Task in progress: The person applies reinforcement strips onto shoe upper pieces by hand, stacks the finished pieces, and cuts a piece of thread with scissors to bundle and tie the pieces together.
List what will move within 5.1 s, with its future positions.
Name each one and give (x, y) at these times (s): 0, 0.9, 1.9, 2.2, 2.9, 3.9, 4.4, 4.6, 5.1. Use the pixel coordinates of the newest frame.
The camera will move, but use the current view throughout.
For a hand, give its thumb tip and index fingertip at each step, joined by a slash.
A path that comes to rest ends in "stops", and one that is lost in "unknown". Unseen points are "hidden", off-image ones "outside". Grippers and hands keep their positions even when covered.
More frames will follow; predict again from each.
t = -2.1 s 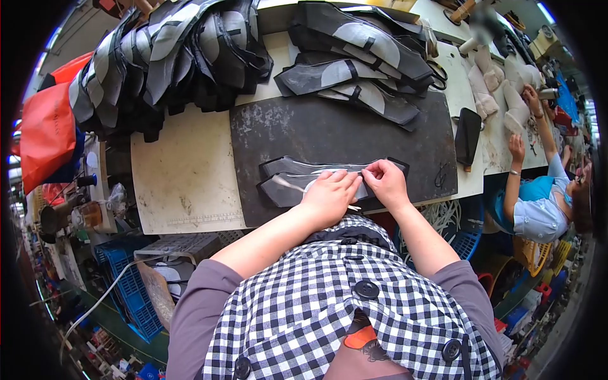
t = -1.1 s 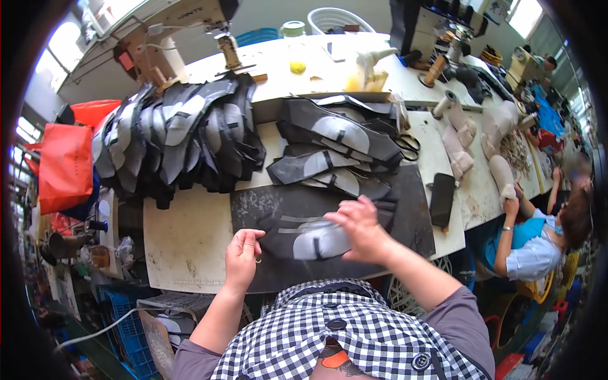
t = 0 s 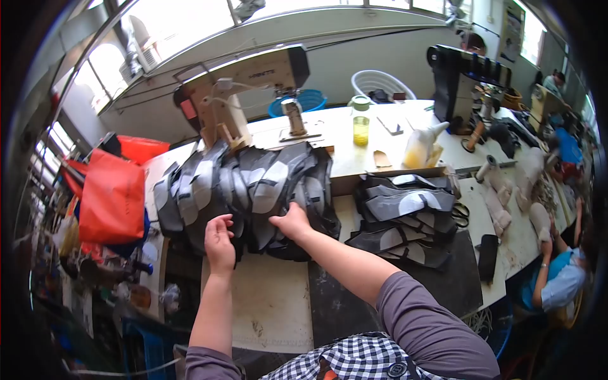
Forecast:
bunch of black and grey shoe uppers: (275, 185) (295, 294) (299, 288) (289, 289) (272, 285) stops
black shoe upper with grey patch: hidden hidden hidden hidden (330, 330) (358, 301) (372, 287) (365, 290) (365, 290)
black shoe upper with grey patch: hidden hidden hidden hidden hidden (359, 318) (371, 306) (370, 312) (366, 291)
black shoe upper with grey patch: hidden hidden (297, 348) (296, 351) (317, 351) (364, 332) stops
bundle of thin white strips: hidden hidden (284, 300) (293, 306) (315, 320) (364, 285) (361, 262) (343, 294) (325, 275)
left hand: (220, 219)/(229, 216) (243, 270)/(250, 264) (285, 315)/(288, 299) (269, 307)/(274, 288) (322, 323)/(324, 317) (362, 288)/(363, 284) (368, 268)/(363, 263) (347, 304)/(343, 292) (335, 282)/(320, 277)
right hand: (270, 219)/(288, 207) (353, 313)/(333, 308) (306, 336)/(302, 321) (315, 345)/(310, 337) (340, 349)/(340, 345) (374, 311)/(374, 308) (392, 300)/(393, 295) (393, 311)/(391, 301) (399, 280)/(404, 271)

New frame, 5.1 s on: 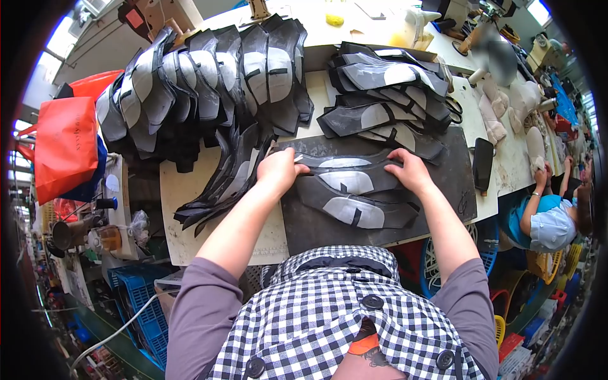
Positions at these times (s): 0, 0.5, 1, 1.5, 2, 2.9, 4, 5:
black shoe upper with grey patch: (353, 211) (353, 219) (348, 232) (346, 207) (351, 209) stops
bundle of thin white strips: (295, 160) (285, 166) (279, 197) (294, 181) (301, 190) (336, 204) (378, 192) (347, 184)
left hand: (308, 168)/(289, 163) (317, 178)/(304, 168) (310, 226)/(304, 211) (307, 198)/(290, 179) (265, 171)/(329, 171) (333, 209)/(333, 211) (378, 197)/(375, 196) (338, 175)/(343, 178)
right hand: (386, 168)/(391, 158) (365, 226)/(370, 210) (371, 232)/(366, 216) (379, 193)/(386, 183) (311, 204)/(318, 196) (341, 209)/(343, 201) (389, 197)/(388, 189) (399, 188)/(400, 188)

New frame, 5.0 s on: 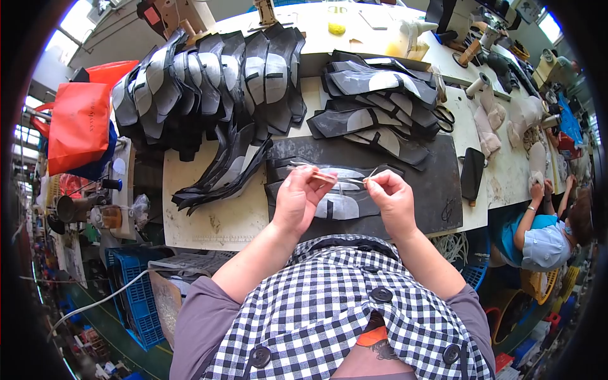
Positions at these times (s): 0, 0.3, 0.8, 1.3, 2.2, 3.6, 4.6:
bundle of thin white strips: (318, 177) (260, 195) (288, 188) (290, 187) (292, 185) (339, 161) (347, 163)
thin reinforcement strip: (366, 179) (403, 186) (309, 162) (311, 164) (340, 166) hidden hidden
left hand: (310, 168)/(315, 171) (252, 172)/(256, 178) (302, 181)/(305, 167) (304, 182)/(307, 167) (304, 183)/(319, 162) (336, 138)/(359, 141) (348, 166)/(347, 168)
right hand: (367, 184)/(368, 184) (424, 161)/(421, 164) (314, 162)/(317, 161) (315, 165)/(318, 165) (370, 172)/(371, 170) (347, 161)/(347, 156) (356, 164)/(356, 160)

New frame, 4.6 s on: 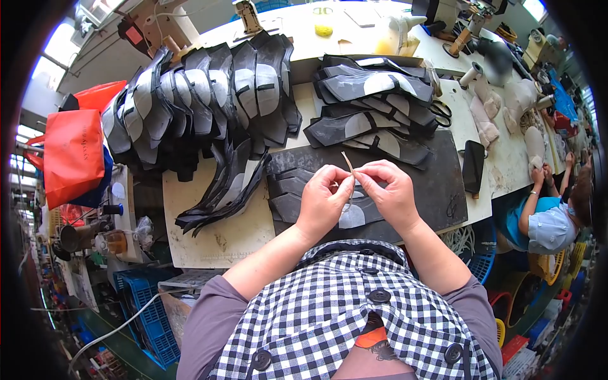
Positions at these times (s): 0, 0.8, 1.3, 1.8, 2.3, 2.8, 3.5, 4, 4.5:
bundle of thin white strips: (351, 176) (250, 193) (293, 209) (289, 208) (291, 209) (308, 200) (337, 188) (343, 191) (345, 187)
thin reinforcement strip: hidden (406, 181) (309, 182) (312, 187) (342, 189) (354, 187) hidden hidden hidden
left hand: (352, 179)/(350, 181) (253, 192)/(255, 193) (304, 204)/(302, 187) (304, 203)/(305, 187) (306, 204)/(312, 185) (347, 206)/(357, 188) (344, 190)/(348, 183) (340, 189)/(345, 191) (341, 189)/(345, 191)
right hand: (359, 177)/(359, 172) (414, 161)/(410, 165) (310, 182)/(317, 182) (315, 188)/(319, 186) (372, 190)/(376, 189) (371, 187)/(374, 187) (341, 193)/(341, 186) (352, 190)/(351, 187) (351, 191)/(350, 186)

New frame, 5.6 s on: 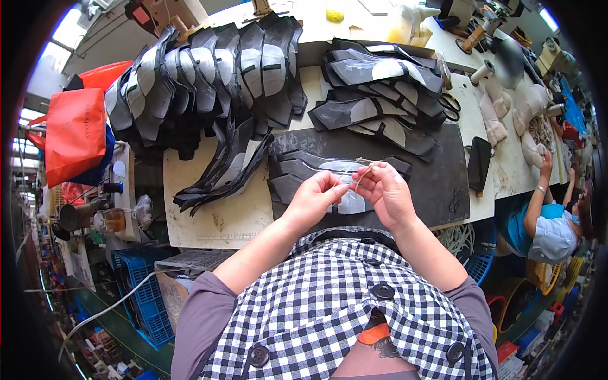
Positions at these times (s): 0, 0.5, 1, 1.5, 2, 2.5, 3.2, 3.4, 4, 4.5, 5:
bundle of thin white strips: (350, 182) (309, 197) (273, 197) (282, 236) (295, 214) (298, 212) (301, 213) (300, 214) (302, 213) (303, 213) (341, 200)
thin reinforcement strip: hidden (342, 188) (361, 192) (329, 187) (332, 181) (317, 182) (301, 179) (301, 181) (337, 186) (339, 185) (351, 184)
left hand: (346, 186)/(343, 188) (313, 197)/(312, 198) (269, 200)/(268, 199) (292, 245)/(282, 221) (297, 215)/(298, 199) (301, 199)/(303, 183) (303, 204)/(301, 185) (301, 203)/(301, 184) (306, 202)/(311, 183) (306, 201)/(314, 183) (346, 202)/(360, 184)
right hand: (374, 165)/(370, 165) (346, 188)/(345, 189) (368, 185)/(364, 195) (331, 188)/(330, 191) (333, 176)/(333, 174) (323, 179)/(317, 170) (303, 179)/(299, 171) (306, 182)/(299, 173) (365, 189)/(368, 187) (369, 185)/(377, 186) (368, 183)/(375, 185)

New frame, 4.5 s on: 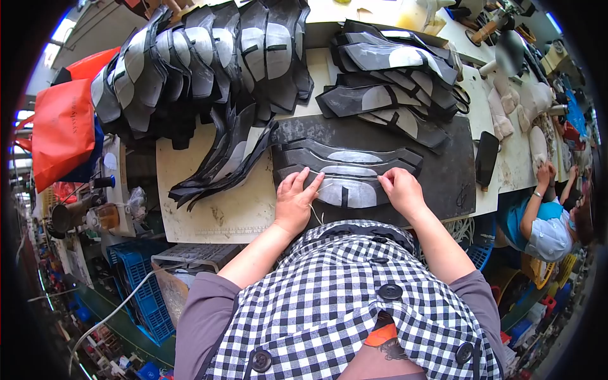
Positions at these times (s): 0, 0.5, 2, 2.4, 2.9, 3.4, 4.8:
bunch of black and grey shoe uppers: (228, 163) (228, 163) (228, 163) (228, 163) (228, 163) (202, 182) (224, 163)
black shoe upper with grey patch: (351, 157) (351, 157) (382, 31) (396, 37) stops
black shoe upper with grey patch: (349, 171) (349, 171) (382, 37) (394, 41) stops
black shoe upper with grey patch: (345, 192) (345, 192) (382, 44) (391, 47) stops
few black and grey shoe uppers: hidden hidden hidden hidden hidden (236, 240) (336, 198)
bundle of thin white strips: (312, 207) (352, 194) (308, 190) (312, 196) (240, 234) hidden (378, 213)
thin reinforcement strip: (350, 178) (362, 176) hidden hidden hidden hidden hidden
left hand: (314, 194)/(323, 175) (357, 195)/(372, 177) (296, 170)/(312, 167) (311, 186)/(315, 177) (241, 224)/(246, 223) (218, 158)/(209, 143) (374, 204)/(384, 205)
right hand: (381, 178)/(388, 179) (379, 175)/(386, 177) (413, 48)/(406, 20) (308, 181)/(300, 181) (300, 119)/(299, 122) (281, 250)/(280, 246) (392, 195)/(390, 193)

